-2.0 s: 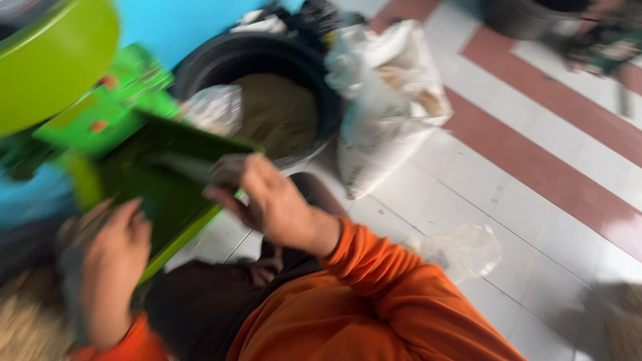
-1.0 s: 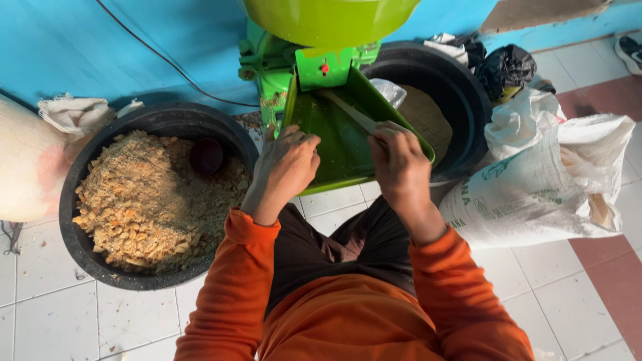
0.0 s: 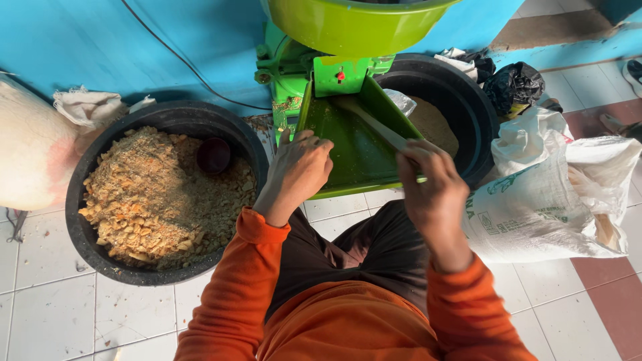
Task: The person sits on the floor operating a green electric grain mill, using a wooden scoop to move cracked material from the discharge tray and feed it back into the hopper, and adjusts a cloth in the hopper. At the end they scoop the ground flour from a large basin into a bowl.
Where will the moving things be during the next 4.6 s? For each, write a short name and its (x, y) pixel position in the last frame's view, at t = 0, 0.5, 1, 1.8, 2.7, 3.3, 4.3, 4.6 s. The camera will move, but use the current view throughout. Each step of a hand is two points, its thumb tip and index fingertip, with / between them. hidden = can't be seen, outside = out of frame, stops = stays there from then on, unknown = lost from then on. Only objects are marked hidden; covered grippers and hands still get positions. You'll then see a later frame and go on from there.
wooden spatula: (381, 129) (388, 135) (418, 149) (375, 94) hidden hidden hidden hidden
small dark maroon bowl: (214, 155) (214, 155) (214, 155) (214, 155) (214, 155) (202, 167) (220, 180) (187, 156)
left hand: (326, 158)/(324, 153) (327, 158)/(325, 152) (325, 150)/(326, 144) (288, 166)/(280, 157) (208, 211)/(201, 208) (243, 228)/(234, 225) (240, 228)/(237, 228) (249, 229)/(244, 227)
right hand: (403, 159)/(409, 153) (427, 167)/(435, 163) (472, 177)/(483, 175) (443, 106)/(448, 101) (245, 195)/(251, 195) (205, 164)/(223, 152) (238, 195)/(215, 174) (204, 165)/(171, 158)

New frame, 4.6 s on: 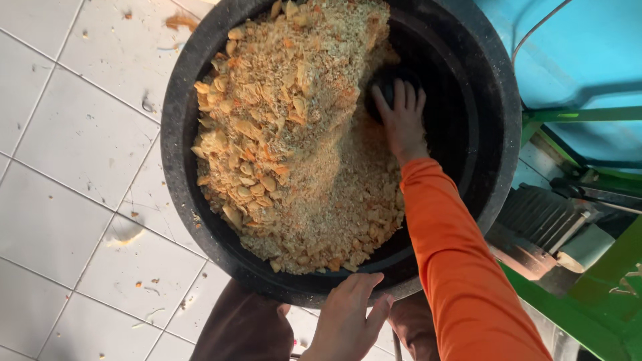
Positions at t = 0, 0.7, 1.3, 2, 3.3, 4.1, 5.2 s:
small dark maroon bowl: (391, 93) (402, 134) (398, 164) (398, 163) (393, 165) (400, 171) (393, 220)
left hand: (388, 300)/(378, 275) (401, 299)/(391, 272) (412, 299)/(400, 267) (415, 296)/(402, 273) (416, 301)/(403, 269) (405, 291)/(394, 260) (431, 247)/(354, 194)
right hand: (388, 108)/(363, 63) (408, 141)/(372, 108) (389, 184)/(400, 147) (345, 186)/(349, 175) (387, 172)/(388, 138) (385, 186)/(382, 160) (460, 206)/(405, 171)

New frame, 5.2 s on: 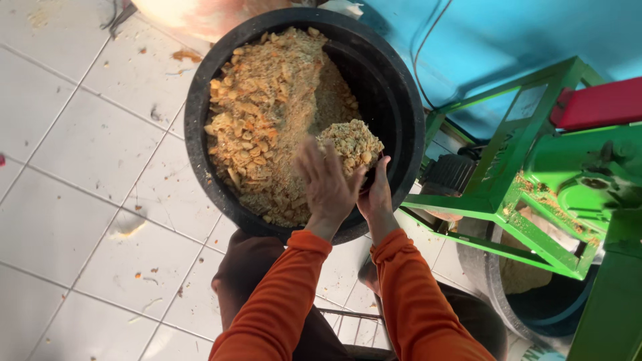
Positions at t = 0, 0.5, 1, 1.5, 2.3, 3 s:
small dark maroon bowl: (351, 155) (379, 160) (405, 146) (398, 184) (393, 202) (395, 201)
left hand: (373, 154)/(325, 118) (334, 122)/(297, 79) (301, 123)/(296, 113) (324, 142)/(319, 149) (328, 134)/(327, 135) (325, 145)/(322, 142)
right hand: (392, 148)/(356, 135) (429, 145)/(396, 129) (461, 138)/(422, 119) (441, 175)/(413, 163) (438, 195)/(410, 182) (440, 196)/(412, 184)

